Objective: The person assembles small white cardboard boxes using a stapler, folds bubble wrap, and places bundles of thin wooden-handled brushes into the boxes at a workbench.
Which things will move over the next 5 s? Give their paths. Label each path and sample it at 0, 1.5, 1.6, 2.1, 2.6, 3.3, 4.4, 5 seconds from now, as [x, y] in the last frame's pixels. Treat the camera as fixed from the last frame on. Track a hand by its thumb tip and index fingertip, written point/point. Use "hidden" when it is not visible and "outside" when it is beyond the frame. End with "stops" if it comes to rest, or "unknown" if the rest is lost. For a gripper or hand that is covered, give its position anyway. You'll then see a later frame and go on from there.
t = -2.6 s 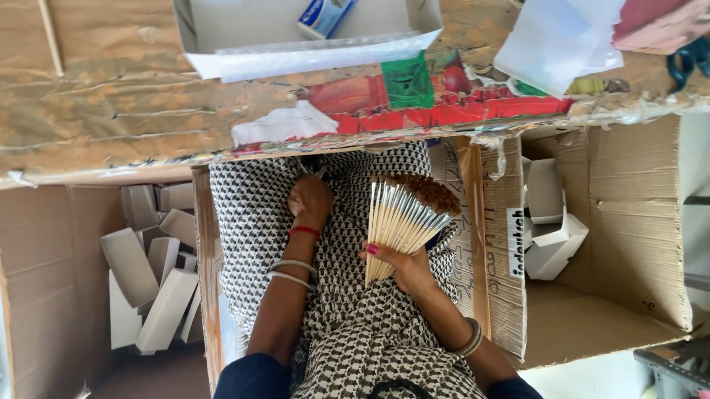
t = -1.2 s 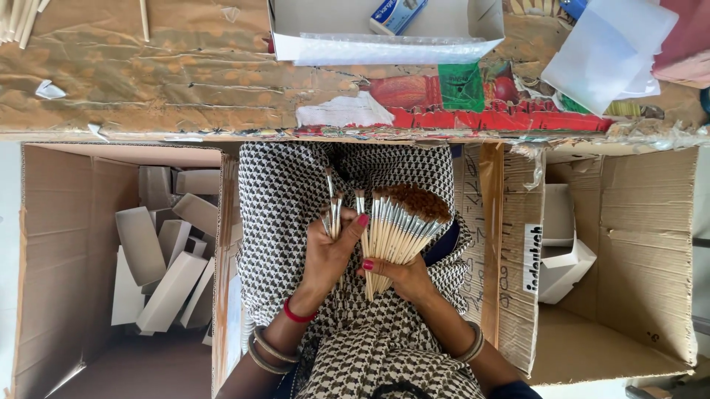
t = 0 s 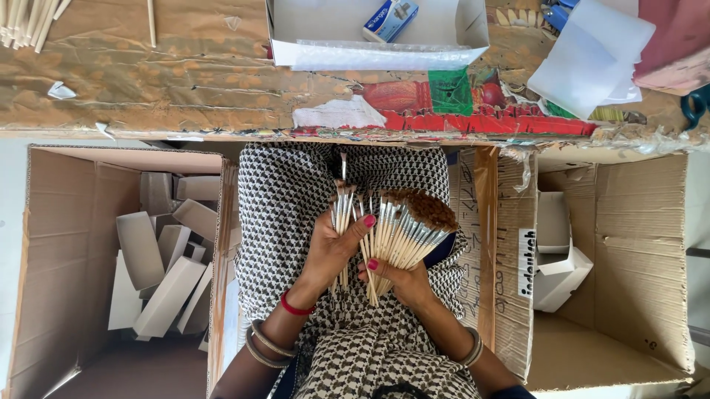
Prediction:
bundle of wooden-handled brushes: [406, 235] [417, 227] [400, 231] [394, 220] [391, 222] [400, 221] stops
bundle of wooden-handled brushes: [343, 219] [308, 235] [318, 225] [311, 220] [330, 213] [329, 210] [320, 212] [335, 211]
left hand: [369, 221]/[366, 228] [327, 220]/[340, 225] [341, 219]/[349, 217] [329, 208]/[342, 211] [353, 206]/[357, 208] [353, 205]/[356, 209] [342, 198]/[341, 198] [360, 206]/[358, 198]
right hand: [371, 262]/[371, 243] [385, 261]/[386, 239] [363, 269]/[365, 256] [364, 255]/[362, 251] [363, 261]/[356, 252] [367, 256]/[366, 237] stops

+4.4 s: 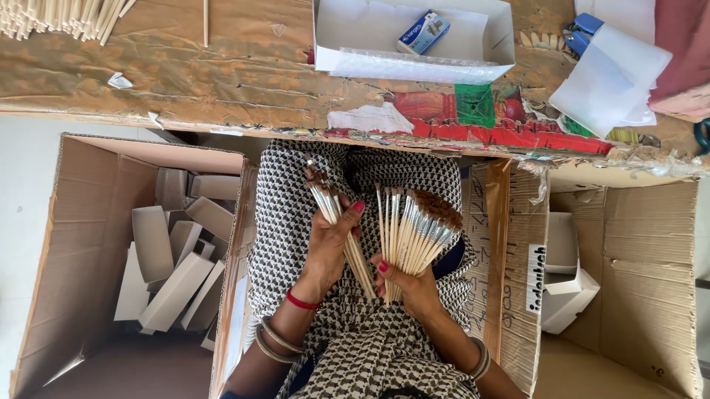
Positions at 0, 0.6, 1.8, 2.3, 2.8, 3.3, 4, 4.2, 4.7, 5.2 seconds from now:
bundle of wooden-handled brushes: [413, 235] [410, 235] [418, 233] [417, 235] [418, 233] [418, 236] [430, 235] [425, 228] [416, 235] [421, 238]
bundle of wooden-handled brushes: [337, 222] [353, 223] [353, 224] [351, 224] [354, 220] [358, 225] [349, 263] [333, 249] [348, 223] [350, 218]
left hand: [359, 210]/[359, 211] [377, 219]/[375, 211] [373, 215]/[372, 209] [376, 217]/[374, 214] [377, 218]/[371, 216] [381, 222]/[373, 210] [371, 263]/[369, 253] [363, 247]/[363, 241] [377, 227]/[377, 214] [379, 223]/[374, 209]
right hand: [383, 265]/[380, 254] [379, 267]/[378, 251] [387, 261]/[388, 242] [388, 266]/[383, 257] [389, 267]/[385, 251] [389, 267]/[389, 246] [397, 256]/[388, 243] [395, 258]/[386, 248] [388, 268]/[383, 251] [391, 264]/[383, 251]

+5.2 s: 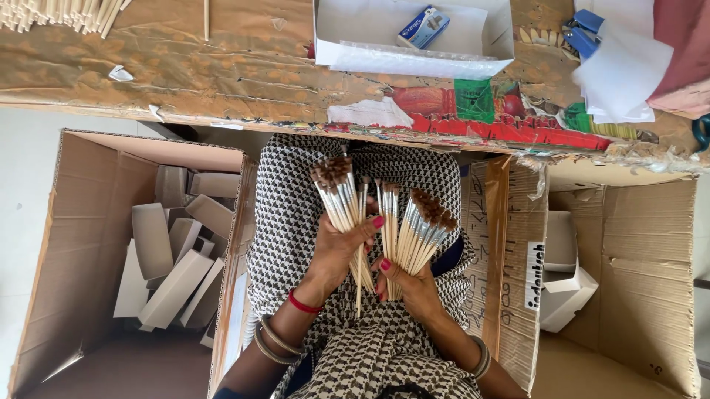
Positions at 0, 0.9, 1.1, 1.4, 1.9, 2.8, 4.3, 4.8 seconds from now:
bundle of wooden-handled brushes: [417, 235] [417, 238] [416, 238] [416, 240] [414, 236] outside outside outside
bundle of wooden-handled brushes: [346, 216] [349, 213] [339, 213] [341, 213] [338, 213] [278, 223] [607, 61] [662, 105]
left hand: [375, 221]/[371, 206] [374, 217]/[374, 209] [370, 217]/[365, 197] [373, 221]/[368, 199] [370, 213]/[365, 196] [301, 206]/[295, 199] unknown
right hand: [388, 262]/[380, 248] [387, 264]/[378, 252] [388, 262]/[377, 260] [388, 266]/[378, 253] [389, 262]/[379, 252] outside [564, 54]/[581, 50] [609, 81]/[635, 83]

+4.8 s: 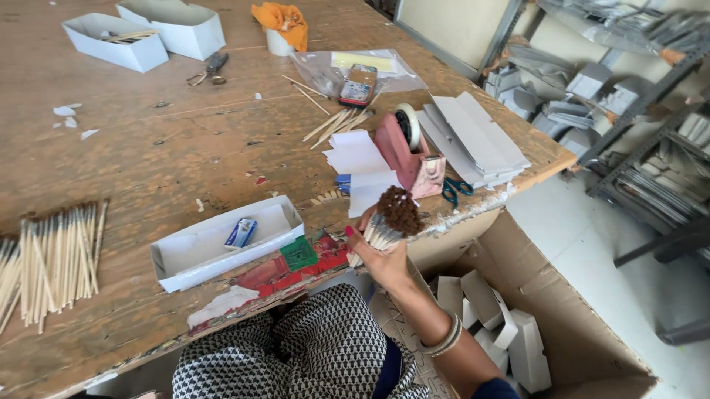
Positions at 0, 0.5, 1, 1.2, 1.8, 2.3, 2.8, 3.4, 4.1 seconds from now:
bundle of wooden-handled brushes: [384, 228] [379, 251] [357, 213] [346, 185] [228, 250] [241, 254] stops
small blue staple box: [241, 233] [241, 233] [241, 233] [245, 233] [96, 249] [329, 217] [386, 185] [367, 183] [391, 184]
left hand: [199, 354]/[191, 341] outside/[134, 397] [204, 263]/[204, 254] [248, 237]/[234, 235] [109, 258]/[84, 243] [197, 276]/[179, 238] [65, 326]/[18, 316] [59, 345]/[22, 328] [44, 380]/[11, 357]
right hand: [350, 233]/[361, 228] [347, 258]/[359, 250] [334, 218]/[347, 207] [312, 200]/[322, 191] [242, 258]/[229, 233] [330, 228]/[323, 207] [381, 189]/[379, 181] [370, 188]/[362, 181] [391, 195]/[393, 187]

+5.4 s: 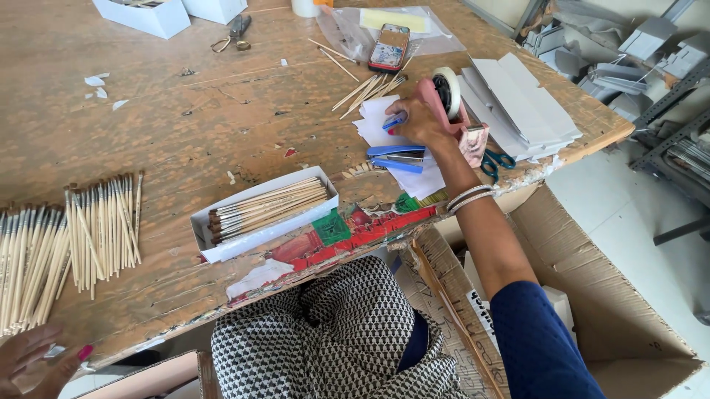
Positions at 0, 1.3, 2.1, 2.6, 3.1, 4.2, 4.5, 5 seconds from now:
bundle of wooden-handled brushes: [103, 228] [100, 223] [96, 222] [90, 202] [122, 355] [371, 382] [364, 361] [358, 350]
small blue staple box: [394, 121] [383, 134] [383, 134] [383, 134] [383, 134] hidden hidden hidden
right hand: [393, 129]/[388, 110] [345, 232]/[334, 222] [349, 230]/[338, 221] [348, 227]/[337, 219] [337, 334]/[324, 302] outside/[348, 386] [358, 398]/[352, 383] [353, 387]/[347, 375]

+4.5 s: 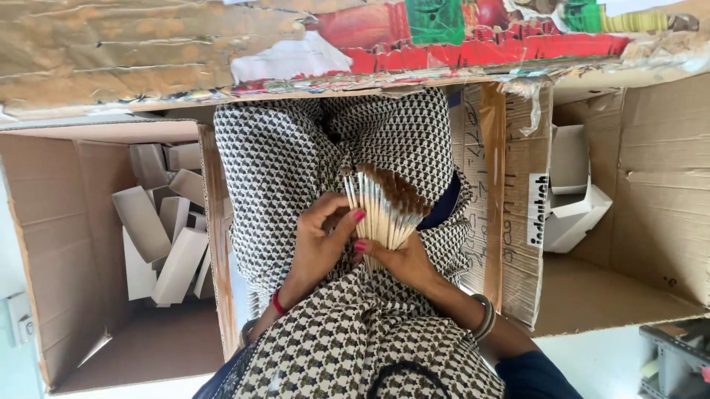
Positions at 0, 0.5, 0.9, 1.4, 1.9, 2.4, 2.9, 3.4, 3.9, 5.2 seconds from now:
bundle of wooden-handled brushes: [384, 216] [385, 202] [390, 200] [392, 203] [395, 202] [393, 203] [393, 201] [397, 203] [402, 204] [398, 209]
small bunch of wooden-handled brushes: hidden [337, 190] [327, 188] [310, 196] [316, 197] [337, 189] [314, 192] [325, 196] [336, 190] [342, 194]
left hand: [357, 214]/[363, 211] [347, 184]/[355, 186] [336, 172]/[348, 182] [312, 174]/[334, 184] [329, 176]/[342, 186] [365, 188]/[372, 189] [326, 178]/[345, 190] [340, 178]/[352, 190] [362, 186]/[368, 195] [363, 189]/[367, 205]
right hand: [360, 244]/[359, 226] [359, 231]/[356, 216] [366, 228]/[361, 218] [368, 229]/[362, 215] [370, 230]/[363, 221] [368, 229]/[362, 213] [371, 226]/[367, 211] stops

